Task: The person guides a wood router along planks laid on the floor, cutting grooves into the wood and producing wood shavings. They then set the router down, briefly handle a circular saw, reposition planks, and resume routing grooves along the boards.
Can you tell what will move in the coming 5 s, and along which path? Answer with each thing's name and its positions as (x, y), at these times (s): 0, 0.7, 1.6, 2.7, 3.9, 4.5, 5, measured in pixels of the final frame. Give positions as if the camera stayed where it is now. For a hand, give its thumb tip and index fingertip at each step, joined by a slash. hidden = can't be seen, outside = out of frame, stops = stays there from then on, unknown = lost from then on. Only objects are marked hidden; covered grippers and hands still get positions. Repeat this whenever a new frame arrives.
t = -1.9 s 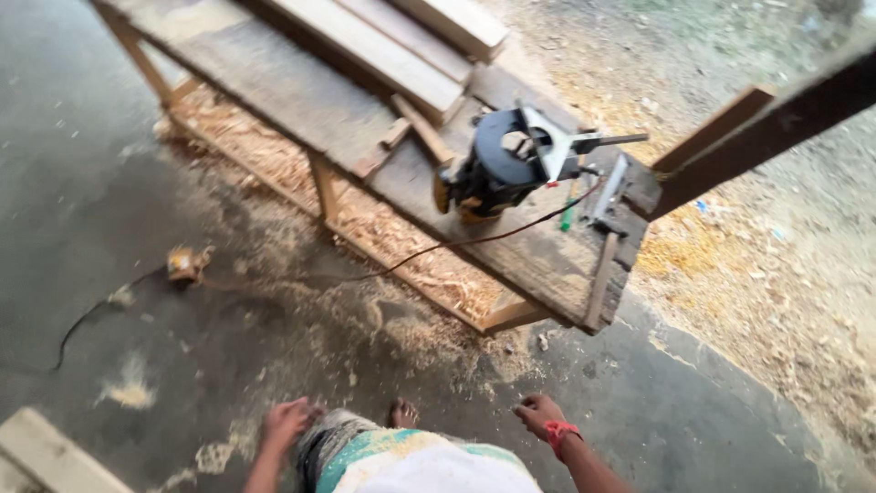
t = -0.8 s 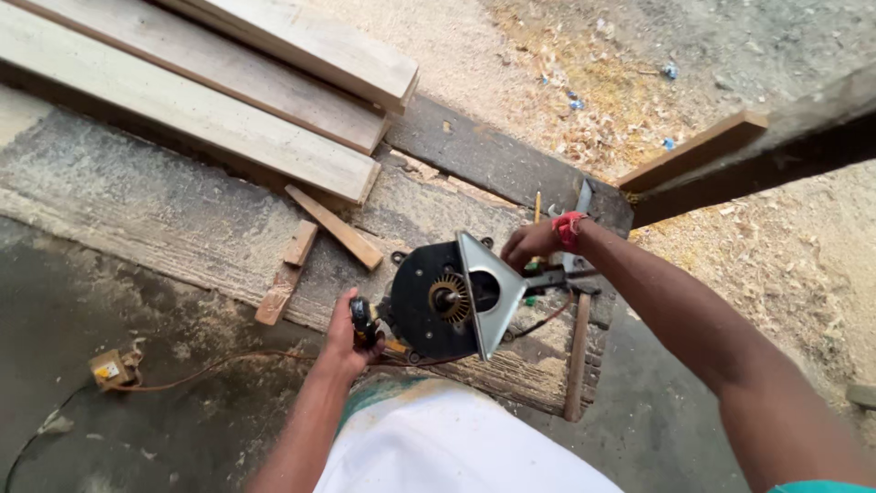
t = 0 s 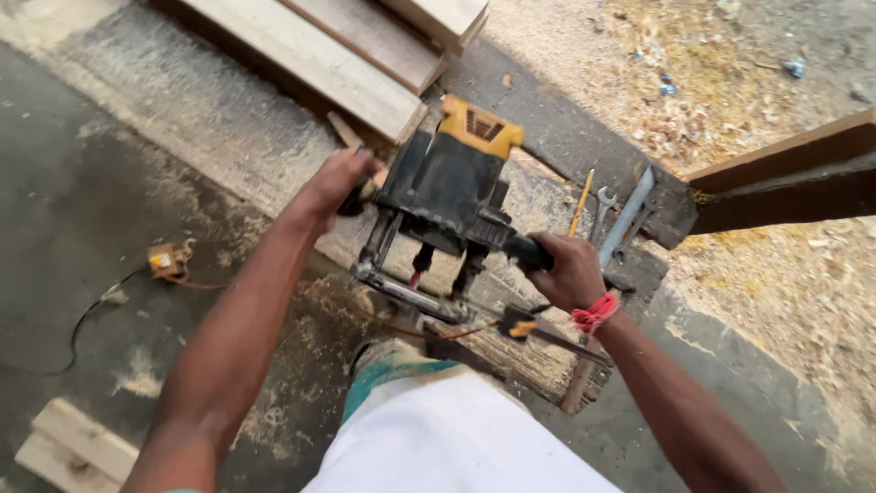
yellow and black wood router: (445, 192) (430, 227) (409, 249) (405, 247) (407, 246) stops
left hand: (376, 163)/(370, 175) (376, 178)/(366, 177) (370, 214)/(347, 216) (368, 210)/(342, 198) (373, 209)/(344, 195) stops
right hand: (522, 264)/(525, 243) (495, 277)/(487, 243) (456, 306)/(450, 284) (435, 239)/(432, 240) (421, 239)/(448, 255) (426, 239)/(441, 252) (427, 240)/(437, 252)

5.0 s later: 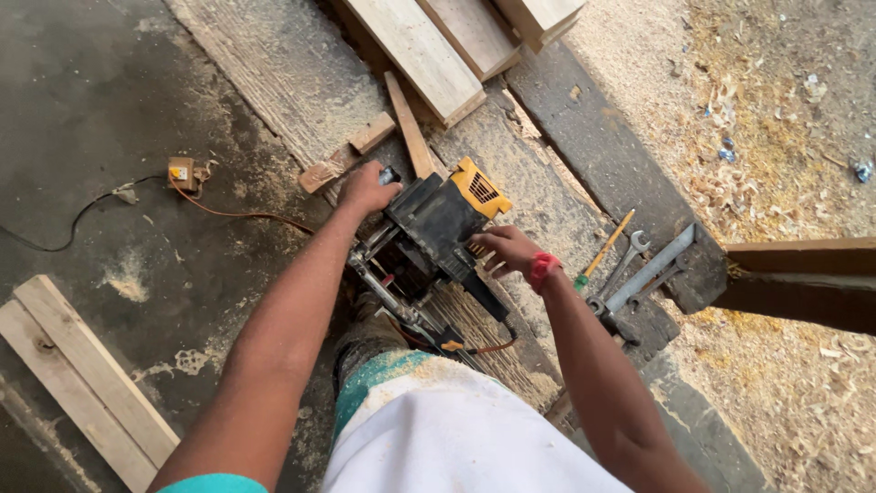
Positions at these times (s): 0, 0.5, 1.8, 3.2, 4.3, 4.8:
yellow and black wood router: (435, 226) (431, 229) (429, 229) (427, 225) (502, 225) (535, 215)
left hand: (411, 182)/(387, 162) (411, 185)/(387, 165) (415, 183)/(390, 163) (413, 181)/(389, 159) (494, 176)/(474, 163) (510, 156)/(496, 150)
right hand: (455, 229)/(461, 245) (469, 221)/(472, 258) (459, 222)/(469, 248) (461, 222)/(463, 241) (508, 302)/(510, 292) (525, 288)/(528, 275)

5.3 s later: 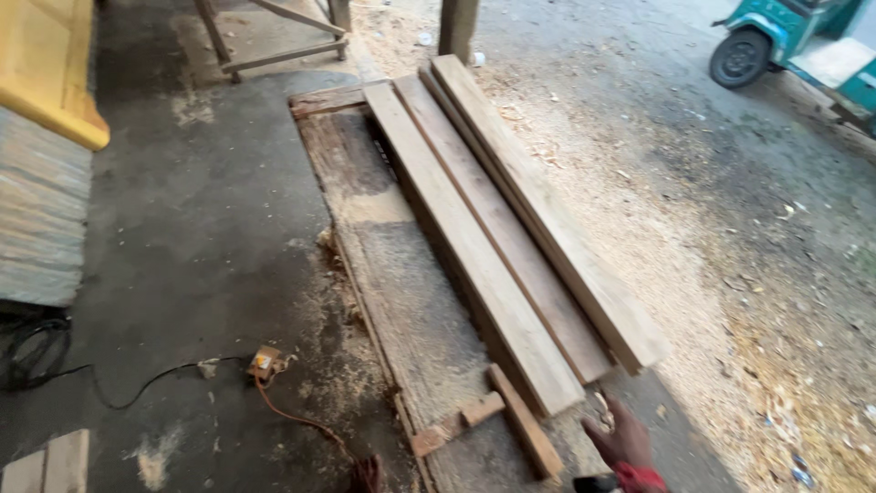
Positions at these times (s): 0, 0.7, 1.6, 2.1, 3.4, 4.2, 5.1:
long pale wooden plank: (458, 233) (450, 245) (586, 131) (387, 159) (385, 250) (377, 265) (386, 297)
tapered wooden wedge: (526, 422) (526, 422) (526, 422) (526, 422) (526, 422) (526, 422) (470, 442)
right hand: (580, 418)/(609, 400) (501, 443)/(533, 423) (596, 430)/(608, 424) (334, 429)/(392, 368) (461, 390)/(477, 346) (420, 396)/(427, 354) (476, 452)/(474, 440)

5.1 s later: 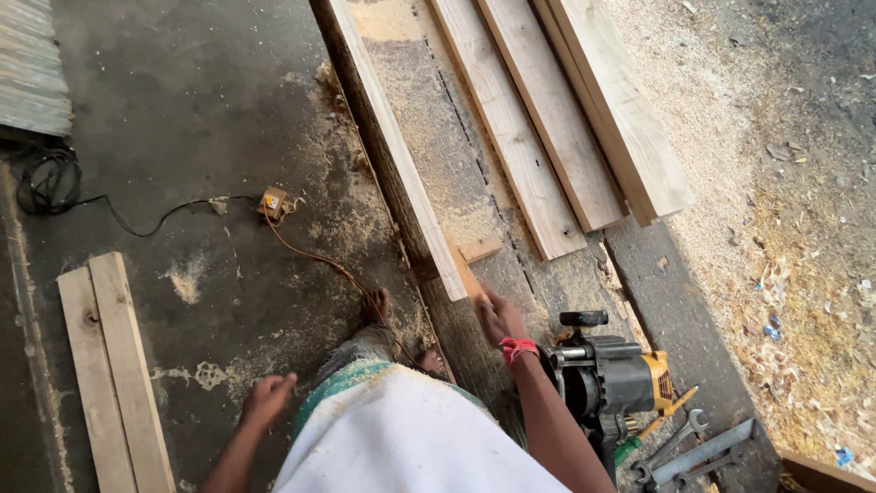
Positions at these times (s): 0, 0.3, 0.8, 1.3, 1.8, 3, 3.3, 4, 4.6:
yellow and black wood router: (612, 383) (612, 383) (612, 383) (612, 383) (612, 383) (612, 383) (590, 389) (595, 374) (544, 363)
long pale wooden plank: (387, 130) (387, 130) (379, 100) (387, 94) (392, 118) (408, 216) stops
tapered wooden wedge: (468, 278) (457, 253) (476, 276) (488, 296) (485, 294) (476, 291) stops
orange power cord: (326, 260) (326, 260) (326, 260) (326, 260) (326, 260) (326, 260) (392, 397) (448, 424) (420, 252)
left hand: (306, 363)/(298, 387) (341, 257)/(340, 273) (442, 181)/(396, 197) (462, 281)/(456, 255) (458, 287)/(444, 256) (471, 367)/(469, 357) (455, 433)/(442, 449) (472, 397)/(476, 409) (413, 287)/(457, 309)
right hand: (474, 288)/(473, 279) (457, 258)/(471, 283) (523, 281)/(488, 291) (547, 326)/(513, 311) (541, 327)/(504, 306) outside (566, 476)/(581, 465) (580, 452)/(585, 453) (627, 459)/(639, 441)

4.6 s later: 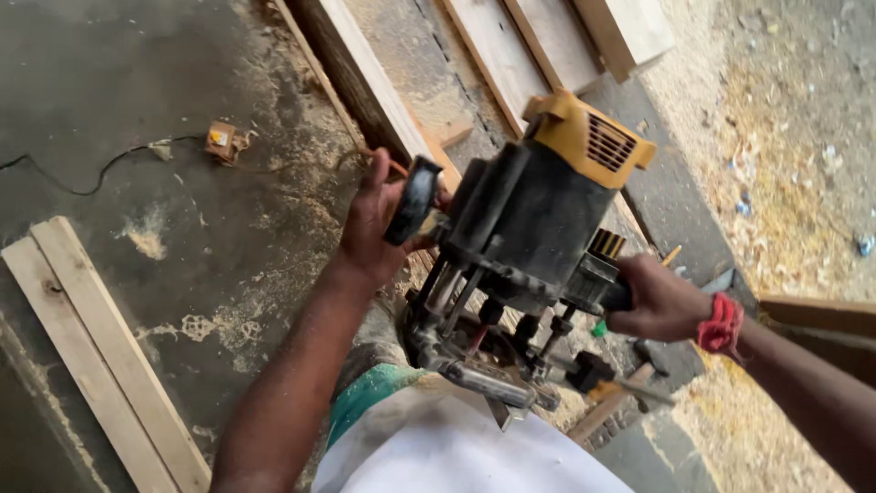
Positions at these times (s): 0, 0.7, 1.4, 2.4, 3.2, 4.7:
yellow and black wood router: (527, 233) (435, 69) (400, 65) (385, 73) (389, 74) (393, 72)
orange power cord: (387, 163) (277, 88) (230, 72) (215, 85) stops
left hand: (376, 165)/(430, 191) (337, 68)/(326, 66) (311, 77)/(304, 83) (293, 96)/(290, 100) (295, 96)/(290, 98) (298, 90)/(290, 94)
right hand: (616, 318)/(626, 301) (528, 75)/(509, 35) (482, 67)/(468, 36) (473, 63)/(472, 43) stops

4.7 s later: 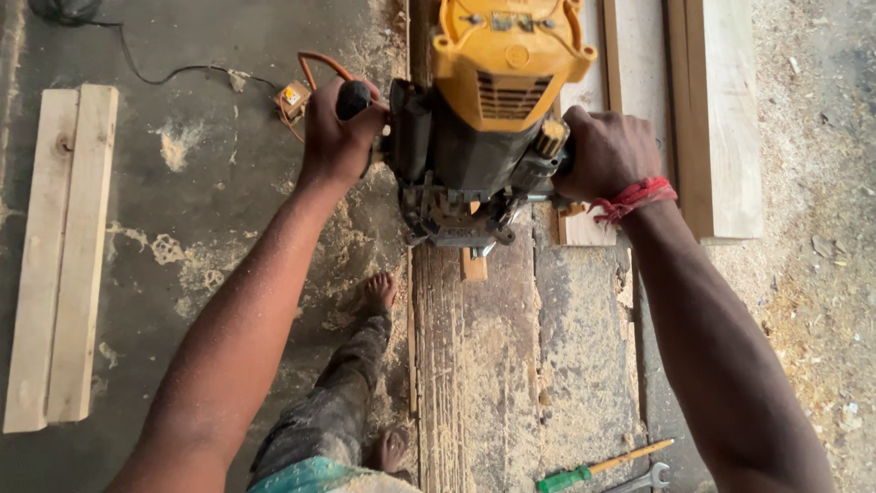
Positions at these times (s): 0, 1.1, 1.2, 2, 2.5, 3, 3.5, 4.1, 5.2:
yellow and black wood router: (485, 130) (480, 119) (481, 119) (481, 108) (483, 104) (485, 103) (487, 99) (493, 133) (484, 148)
orange power cord: (323, 59) (325, 55) (324, 54) (328, 46) (331, 43) (335, 41) (345, 44) (342, 69) (337, 85)
left hand: (386, 102)/(377, 102) (386, 89)/(384, 88) (387, 89)/(385, 88) (390, 78)/(390, 77) (393, 75)/(389, 76) (397, 70)/(395, 75) (400, 65)/(388, 87) (393, 99)/(389, 118) (395, 121)/(389, 128)
right hand: (559, 161)/(574, 142) (561, 146)/(572, 129) (563, 146)/(572, 129) (560, 133)/(571, 117) (562, 125)/(571, 114) (561, 124)/(572, 110) (564, 131)/(576, 122) (564, 166)/(572, 141) (560, 172)/(572, 155)

